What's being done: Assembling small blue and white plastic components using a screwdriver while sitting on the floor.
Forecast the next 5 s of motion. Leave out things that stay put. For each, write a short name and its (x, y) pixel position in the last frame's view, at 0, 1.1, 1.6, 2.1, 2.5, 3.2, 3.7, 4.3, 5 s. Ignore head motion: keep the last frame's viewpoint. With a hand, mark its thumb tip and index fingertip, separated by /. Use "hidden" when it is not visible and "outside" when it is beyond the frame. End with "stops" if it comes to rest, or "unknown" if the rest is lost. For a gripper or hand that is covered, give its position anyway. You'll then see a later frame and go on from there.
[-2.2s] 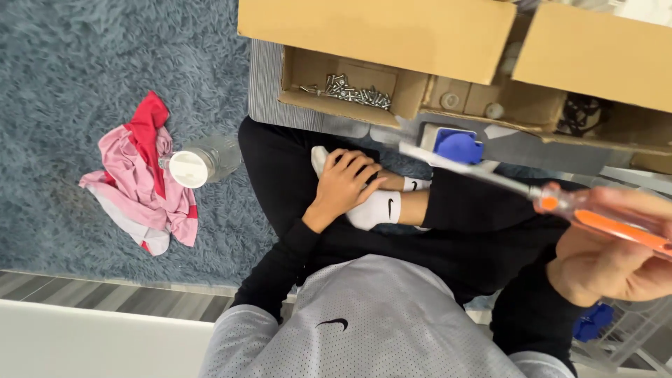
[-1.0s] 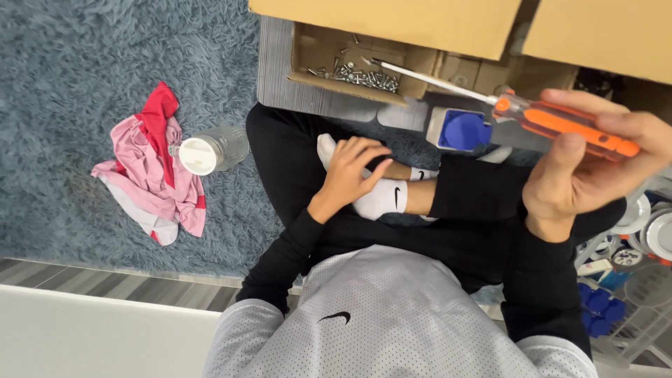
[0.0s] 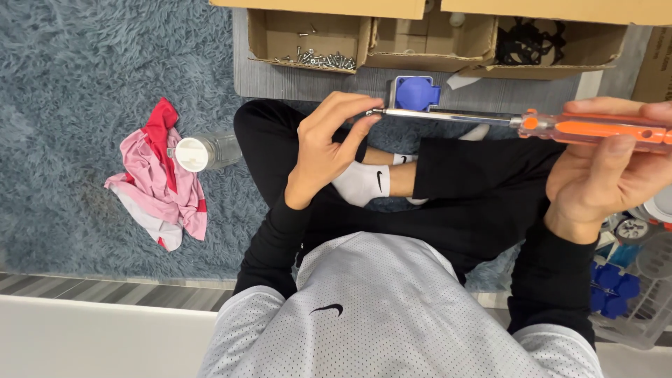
orange-handled screwdriver: (528, 124) (531, 142) (544, 106) (513, 39) (493, 32) (482, 29) (480, 28) (474, 37) (470, 36)
small silver screw: (371, 111) (391, 119) (437, 109) (443, 74) hidden hidden hidden hidden hidden
left hand: (376, 115)/(380, 104) (394, 123)/(400, 113) (426, 135)/(421, 104) (431, 115)/(419, 80) (428, 111)/(418, 79) stops
right hand: (631, 134)/(644, 110) (606, 167)/(664, 126) (625, 103)/(594, 67) (557, 18)/outside (512, 30)/outside (461, 34)/outside (470, 37)/outside (503, 35)/outside (444, 57)/outside

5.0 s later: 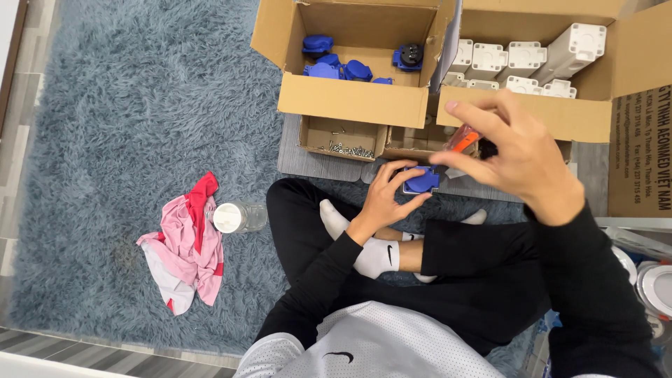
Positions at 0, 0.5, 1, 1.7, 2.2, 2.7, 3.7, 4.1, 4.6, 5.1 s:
right hand: (439, 155)/(451, 107) (455, 149)/(454, 108) (431, 144)/(458, 107) (445, 148)/(456, 110) (469, 154)/(449, 112) (436, 142)/(460, 109) (430, 163)/(466, 115) (463, 161)/(455, 115) (432, 158)/(462, 108) (463, 159)/(457, 118)

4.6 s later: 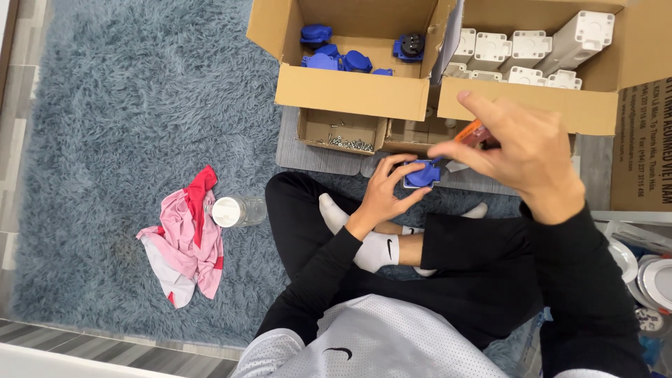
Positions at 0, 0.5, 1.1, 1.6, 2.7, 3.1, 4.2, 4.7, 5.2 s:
orange-handled screwdriver: (462, 140) (457, 147) (458, 145) (459, 144) (475, 147) (397, 132) (490, 183) (499, 205) (501, 210)
small silver screw: hidden hidden hidden hidden hidden hidden (386, 160) (400, 187) (401, 190)
left hand: (428, 189)/(422, 165) (428, 189)/(423, 165) (428, 189)/(422, 165) (427, 189)/(422, 165) (423, 189)/(417, 167) (417, 190)/(418, 167) (400, 193)/(386, 172) (394, 189)/(402, 182) (393, 190)/(396, 186)
right hand: (433, 150)/(464, 99) (465, 152)/(459, 109) (468, 149)/(455, 103) (446, 141)/(462, 104) (484, 126)/(505, 127) (417, 133)/(442, 114) (529, 188)/(554, 186) (537, 210)/(564, 205) (543, 214)/(569, 209)

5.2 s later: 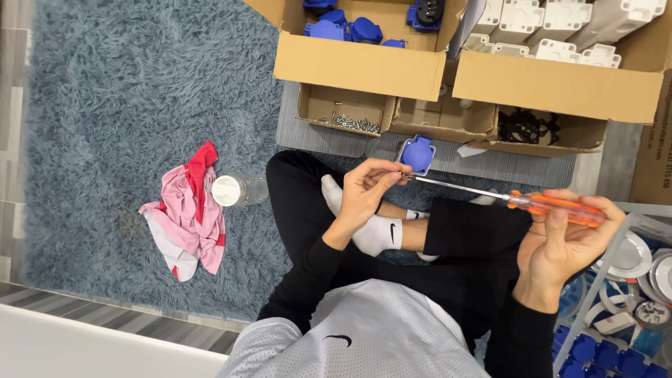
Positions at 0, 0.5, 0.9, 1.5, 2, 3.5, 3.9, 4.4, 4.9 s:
orange-handled screwdriver: (512, 200) (510, 199) (495, 199) (474, 197) (478, 190) (474, 116) (473, 111) (464, 123) (468, 116)
small silver screw: (405, 174) (401, 175) (394, 173) (387, 181) (391, 192) hidden hidden hidden hidden
left hand: (396, 174)/(400, 170) (397, 176)/(398, 173) (389, 172)/(390, 170) (381, 181)/(383, 178) (388, 195)/(388, 192) (428, 174)/(410, 138) stops
right hand: (558, 206)/(588, 202) (554, 211)/(588, 208) (527, 219)/(570, 210) (500, 207)/(540, 192) (511, 195)/(564, 171) (485, 115)/(530, 63) (450, 104)/(505, 48) (482, 126)/(482, 65) (444, 105)/(484, 59)

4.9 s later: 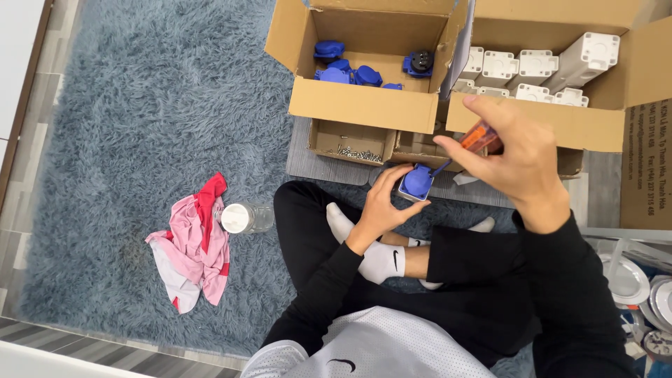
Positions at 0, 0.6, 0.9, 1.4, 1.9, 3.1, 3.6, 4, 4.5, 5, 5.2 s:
orange-handled screwdriver: (462, 147) (455, 148) (460, 149) (456, 153) (458, 150) (453, 162) (453, 155) (456, 151) (453, 159) stops
right hand: (440, 138)/(472, 101) (455, 152)/(462, 106) (435, 137)/(464, 104) (462, 158)/(456, 115) (434, 138)/(456, 104) (463, 160)/(449, 121) (452, 154)/(464, 112) (442, 145)/(466, 105) (448, 159)/(468, 121) (461, 166)/(464, 129) (463, 164)/(471, 127)

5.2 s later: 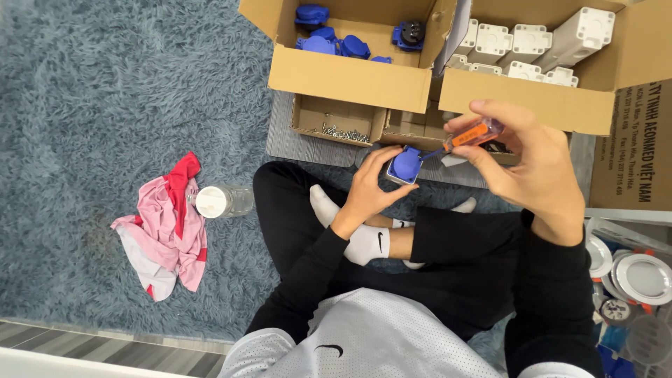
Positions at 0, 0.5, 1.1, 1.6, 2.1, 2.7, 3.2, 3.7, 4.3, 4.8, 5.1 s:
orange-handled screwdriver: (450, 146) (450, 147) (380, 126) (393, 130) (468, 200) (468, 228) (460, 227) (457, 223) (452, 223) (448, 218) (448, 212)
small silver screw: hidden hidden hidden (323, 115) (379, 168) (388, 205) (380, 206) (376, 205) (374, 205) (371, 203) (373, 200)
left hand: (416, 186)/(400, 150) (414, 186)/(398, 151) (414, 189)/(398, 150) (400, 181)/(395, 152) (367, 189)/(364, 170) (386, 207)/(388, 200) (371, 204)/(380, 197) (371, 207)/(371, 198) (365, 201)/(368, 197) stops
right hand: (462, 147)/(475, 106) (450, 135)/(501, 102) (395, 133)/(422, 118) (414, 137)/(444, 130) (496, 213)/(523, 213) (500, 239)/(526, 237) (490, 237)/(517, 233) (488, 233)/(514, 229) (483, 232)/(509, 228) (477, 226)/(504, 222) (474, 218)/(505, 215)

